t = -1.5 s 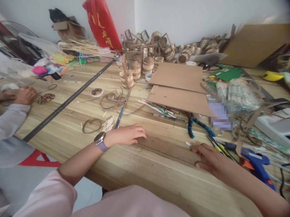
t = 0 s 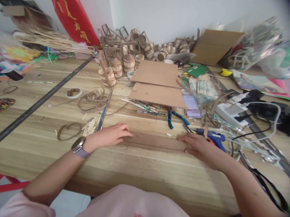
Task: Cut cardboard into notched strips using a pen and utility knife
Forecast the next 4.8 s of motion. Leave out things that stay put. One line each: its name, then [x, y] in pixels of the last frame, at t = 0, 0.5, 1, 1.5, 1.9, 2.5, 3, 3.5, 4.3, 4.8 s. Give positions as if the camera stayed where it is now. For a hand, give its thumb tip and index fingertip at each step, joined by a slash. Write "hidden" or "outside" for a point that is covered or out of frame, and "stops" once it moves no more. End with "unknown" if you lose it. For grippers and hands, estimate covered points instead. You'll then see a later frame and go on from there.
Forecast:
black and clear pen: [150, 113] [150, 113] [150, 113] [150, 113] [150, 113] [150, 113] [151, 112] [182, 132] [179, 159] [182, 157]
left hand: [120, 138]/[132, 138] [121, 138]/[132, 138] [118, 136]/[134, 141] [130, 137]/[141, 142] [139, 139]/[152, 144] [145, 138]/[159, 144] [145, 139]/[159, 145] [147, 140]/[160, 144] [146, 139]/[167, 145] [147, 140]/[168, 145]
right hand: [185, 149]/[176, 141] [184, 148]/[176, 141] [185, 148]/[172, 139] [184, 147]/[168, 146] [188, 148]/[167, 144] [177, 140]/[169, 139] [152, 118]/[152, 113] [169, 126]/[170, 128] [161, 152]/[159, 152] [164, 150]/[161, 151]

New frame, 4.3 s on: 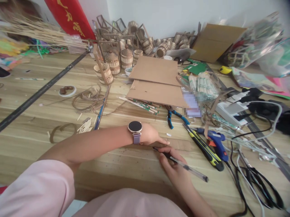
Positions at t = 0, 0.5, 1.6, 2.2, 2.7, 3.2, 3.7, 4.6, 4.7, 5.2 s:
black and clear pen: [181, 164] [185, 162] [182, 163] [244, 172] [191, 166] [169, 174] [133, 155] [130, 157] [134, 156] [185, 160]
left hand: [145, 140]/[167, 145] [147, 140]/[168, 145] [145, 140]/[169, 144] [143, 139]/[170, 144] [137, 138]/[154, 144] [133, 139]/[150, 144] stops
right hand: [161, 153]/[159, 153] [164, 152]/[161, 153] [161, 153]/[158, 153] [209, 155]/[207, 156] [181, 149]/[174, 145] [149, 156]/[142, 152] [124, 149]/[118, 148] [123, 149]/[116, 148] [126, 149]/[120, 148] [167, 153]/[165, 151]

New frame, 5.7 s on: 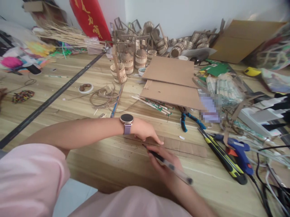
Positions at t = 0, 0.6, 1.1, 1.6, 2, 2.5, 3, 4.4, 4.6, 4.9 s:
narrow rectangular cardboard strip: [169, 144] [168, 144] [168, 143] [167, 143] [168, 144] [168, 142] [165, 133] stops
black and clear pen: [169, 165] [146, 154] [228, 172] [231, 172] [211, 163] [205, 136] [160, 120] [165, 122] stops
yellow and black utility knife: [223, 157] [223, 157] [223, 157] [223, 157] [223, 157] [223, 157] [223, 157] [219, 149] [229, 157] [223, 164]
right hand: [152, 154]/[147, 151] [136, 147]/[130, 144] [201, 162]/[197, 160] [200, 160]/[195, 157] [188, 156]/[183, 154] [199, 143]/[206, 151] [166, 123]/[170, 123] [211, 148]/[213, 145] [211, 151]/[217, 153] [210, 146]/[208, 154]

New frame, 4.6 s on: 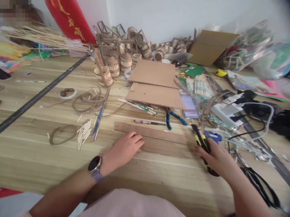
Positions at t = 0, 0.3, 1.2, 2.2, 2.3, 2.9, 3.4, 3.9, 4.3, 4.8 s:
yellow and black utility knife: [204, 148] [196, 155] [176, 167] [172, 165] [172, 164] [163, 149] [152, 149] [149, 147] [146, 146] [146, 147]
left hand: [139, 150]/[142, 146] [138, 146]/[141, 138] [136, 149]/[139, 142] [135, 149]/[139, 143] [135, 149]/[139, 143] [137, 130]/[142, 126] [144, 133]/[145, 121] stops
right hand: [192, 145]/[198, 146] [189, 140]/[189, 147] [166, 159]/[160, 155] [170, 160]/[160, 147] [168, 160]/[158, 151] [163, 152]/[158, 148] [154, 149]/[154, 149] [161, 148]/[154, 148] [163, 149]/[154, 149] [162, 150]/[151, 149]

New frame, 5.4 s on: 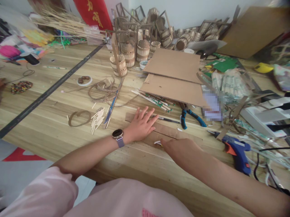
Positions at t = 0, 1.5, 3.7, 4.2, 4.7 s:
yellow and black utility knife: [161, 144] [166, 145] hidden hidden [200, 157]
left hand: [154, 128]/[157, 116] [159, 131]/[161, 117] unknown
right hand: [177, 149]/[166, 147] [182, 149]/[173, 150] unknown

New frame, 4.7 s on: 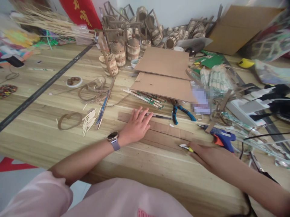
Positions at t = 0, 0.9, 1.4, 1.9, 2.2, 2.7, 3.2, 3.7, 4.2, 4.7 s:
cardboard strip with slanted ends: [157, 139] [157, 139] [157, 139] [157, 139] [157, 139] [157, 139] [158, 141] [152, 128] [150, 141] [150, 141]
yellow and black utility knife: [191, 150] [163, 143] [149, 139] [167, 145] [177, 148] [190, 154] [203, 152] [198, 146] [177, 145] [155, 137]
left hand: [149, 126]/[152, 114] [144, 119]/[149, 111] [144, 120]/[150, 112] [145, 123]/[150, 115] [145, 123]/[151, 116] [146, 125]/[152, 118] [151, 144]/[152, 137] [155, 122]/[150, 123] [139, 145]/[135, 153] [148, 123]/[148, 111]

